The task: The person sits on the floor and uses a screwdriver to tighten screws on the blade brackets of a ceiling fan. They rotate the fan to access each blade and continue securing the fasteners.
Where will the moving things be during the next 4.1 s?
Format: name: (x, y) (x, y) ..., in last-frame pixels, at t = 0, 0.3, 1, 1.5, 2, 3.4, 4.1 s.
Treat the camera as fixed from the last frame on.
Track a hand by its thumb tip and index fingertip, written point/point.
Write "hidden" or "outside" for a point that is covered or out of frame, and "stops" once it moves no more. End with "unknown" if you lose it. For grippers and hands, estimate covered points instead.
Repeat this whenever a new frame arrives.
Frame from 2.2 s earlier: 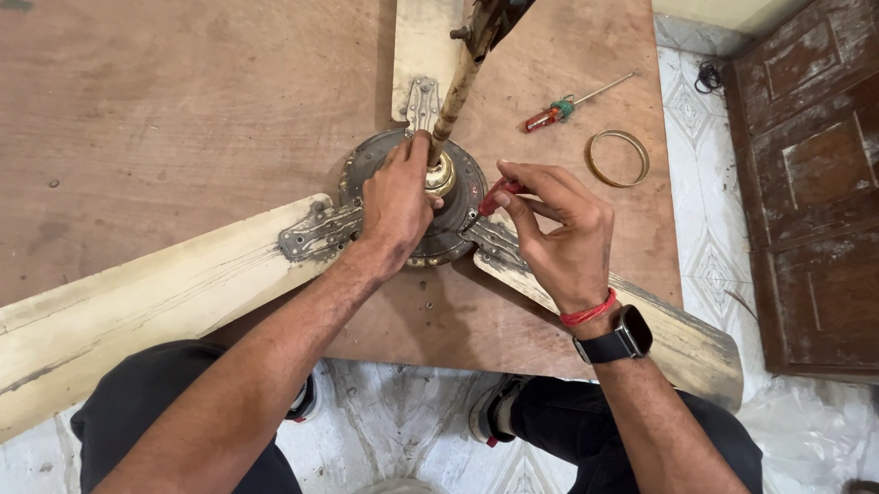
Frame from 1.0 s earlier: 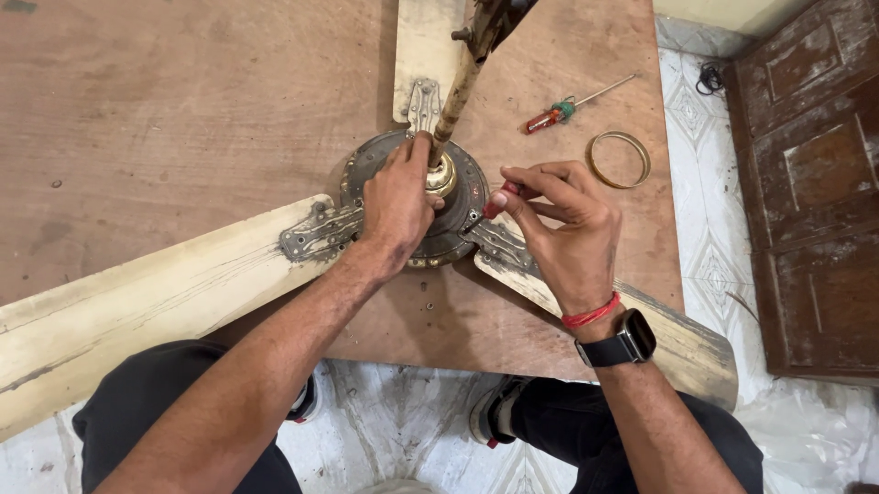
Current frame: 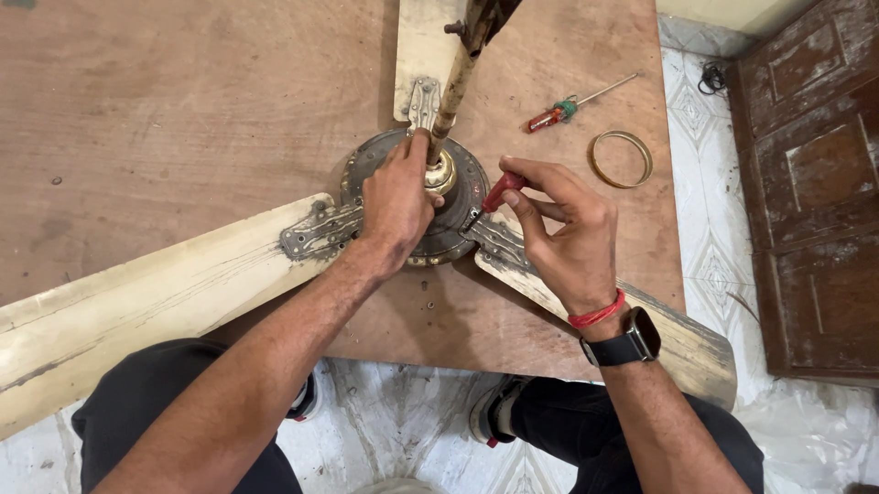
right hand: (506, 191)/(506, 159) (501, 194)/(509, 160) (508, 189)/(511, 158) (510, 184)/(515, 158) (513, 182)/(518, 158) (521, 180)/(525, 151) (515, 180)/(521, 159)

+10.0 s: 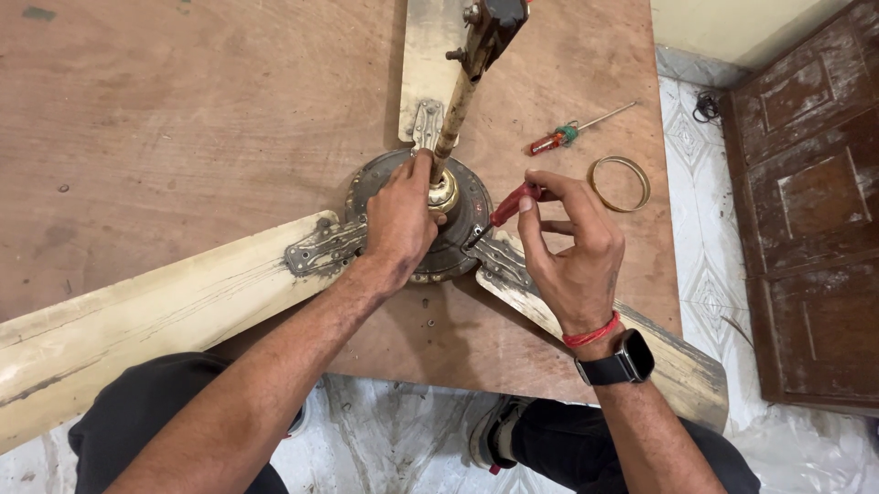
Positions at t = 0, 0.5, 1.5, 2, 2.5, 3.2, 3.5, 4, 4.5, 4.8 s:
right hand: (523, 197)/(531, 172) (524, 197)/(529, 173) (520, 195)/(527, 177) (519, 197)/(525, 177) (508, 201)/(517, 178) stops

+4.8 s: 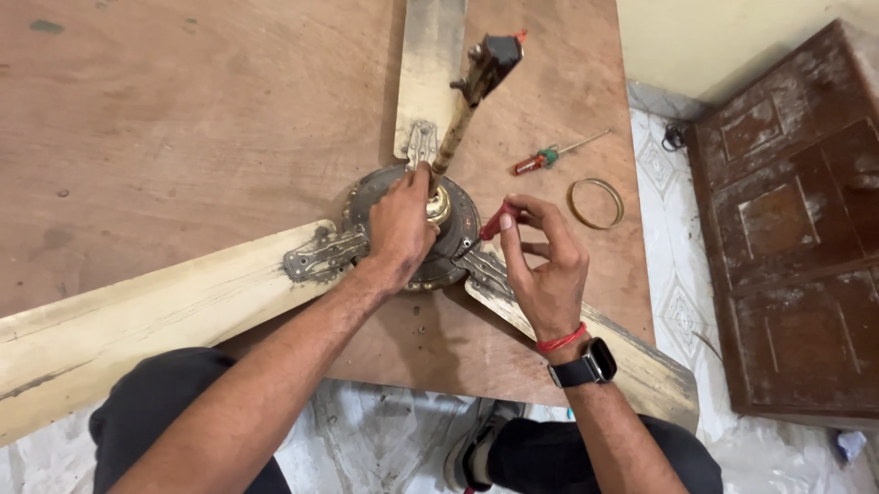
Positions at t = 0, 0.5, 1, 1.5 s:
red-handled screwdriver: (490, 229) (480, 238) (478, 252) (480, 254)
left hand: (428, 229)/(423, 166) (413, 219)/(422, 165) (416, 214)/(424, 166) (416, 212)/(424, 159)
right hand: (504, 216)/(511, 197) (493, 231)/(501, 215) (489, 246)/(498, 231) (489, 243)/(503, 231)

